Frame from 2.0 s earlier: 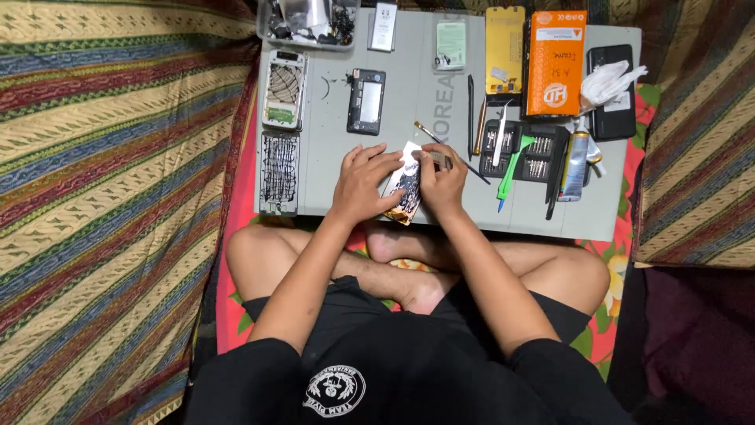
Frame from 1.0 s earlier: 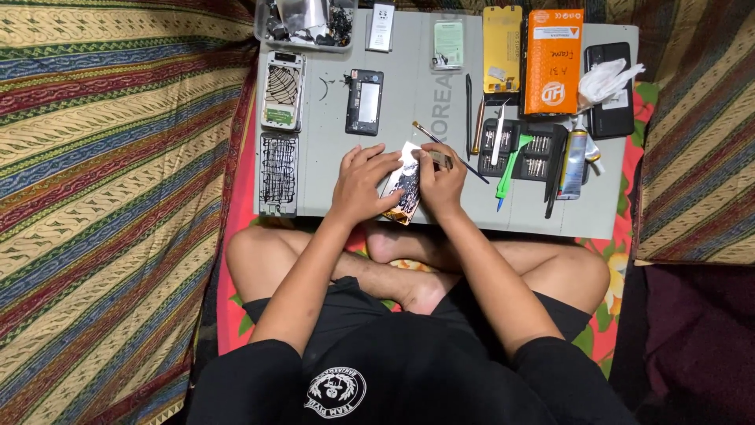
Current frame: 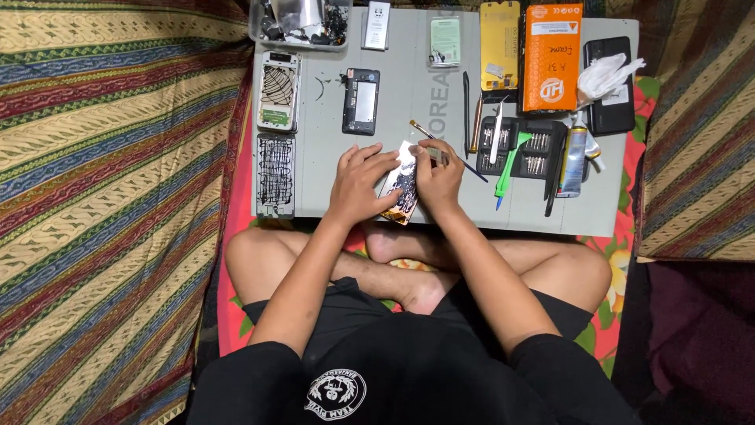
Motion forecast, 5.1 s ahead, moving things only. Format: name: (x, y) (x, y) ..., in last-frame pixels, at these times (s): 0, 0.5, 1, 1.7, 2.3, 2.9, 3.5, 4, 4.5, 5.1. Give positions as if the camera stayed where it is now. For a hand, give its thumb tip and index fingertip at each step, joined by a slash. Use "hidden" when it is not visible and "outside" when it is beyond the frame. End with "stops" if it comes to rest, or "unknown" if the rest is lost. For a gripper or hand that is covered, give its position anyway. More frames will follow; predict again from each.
flat metal scraper blade with green label: (434, 155) (436, 147) (438, 139) (435, 138) (441, 143) stops

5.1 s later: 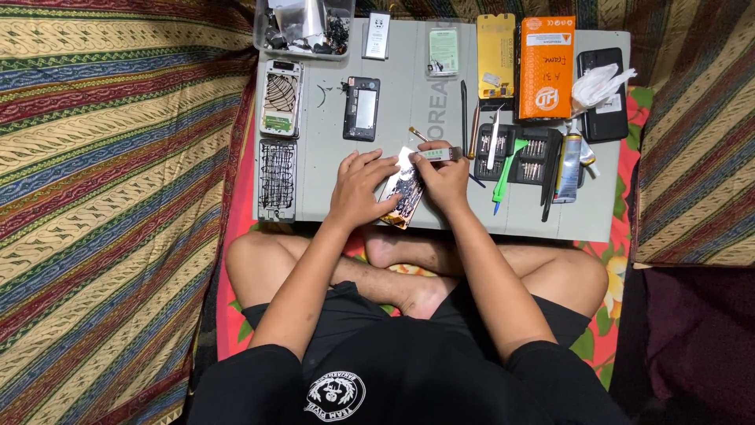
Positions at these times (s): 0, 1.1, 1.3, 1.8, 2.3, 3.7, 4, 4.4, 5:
right hand: (416, 160)/(419, 152) (417, 160)/(419, 152) (418, 159)/(419, 152) (416, 160)/(418, 152) (421, 150)/(422, 144) stops

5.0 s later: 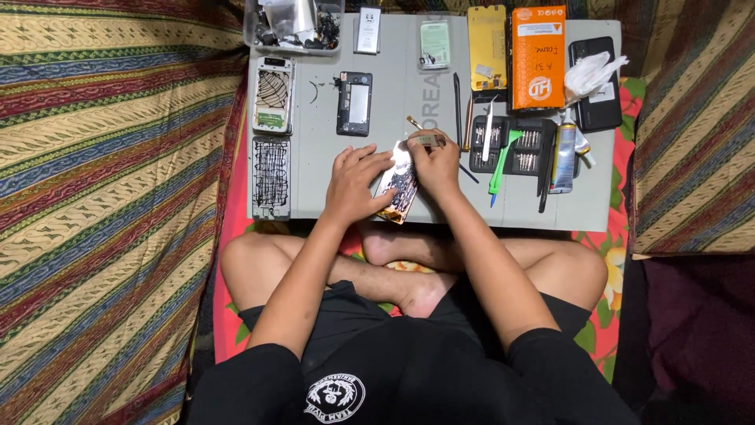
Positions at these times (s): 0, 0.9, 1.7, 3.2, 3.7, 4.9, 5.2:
right hand: (411, 143)/(408, 140) (408, 145)/(407, 141) (409, 144)/(408, 140) (412, 143)/(417, 154) (414, 143)/(418, 153) (412, 143)/(411, 144) (411, 141)/(408, 143)

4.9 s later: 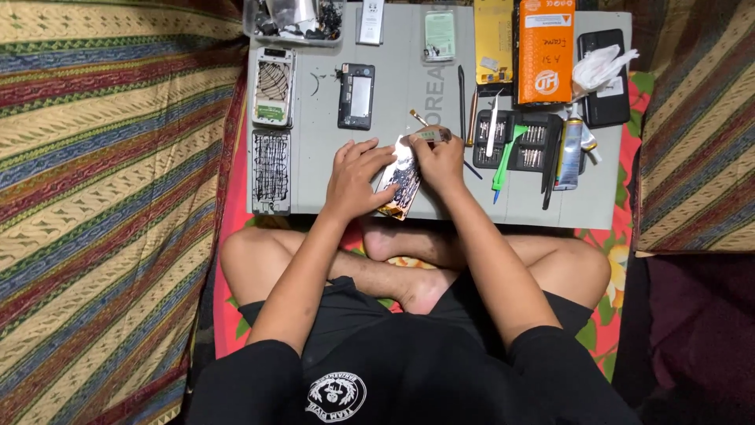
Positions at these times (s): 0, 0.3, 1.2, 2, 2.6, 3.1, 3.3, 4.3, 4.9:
flat metal scraper blade with green label: (427, 136) (428, 136) (431, 145) (436, 141) (432, 152) (432, 152) (433, 154) (432, 150) (434, 145)
left hand: (399, 185)/(395, 159) (399, 186)/(395, 159) (397, 179)/(393, 156) (377, 143)/(383, 150) (399, 165)/(396, 153) stops

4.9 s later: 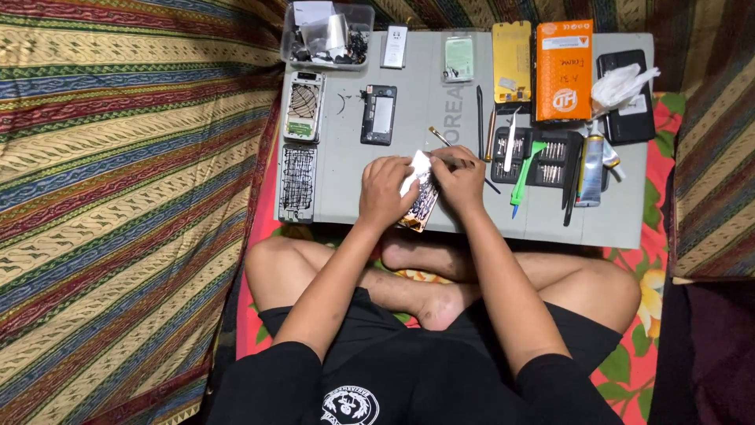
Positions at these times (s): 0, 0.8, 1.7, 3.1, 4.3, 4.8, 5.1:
flat metal scraper blade with green label: (451, 161) (448, 149) (445, 156) (444, 143) stops

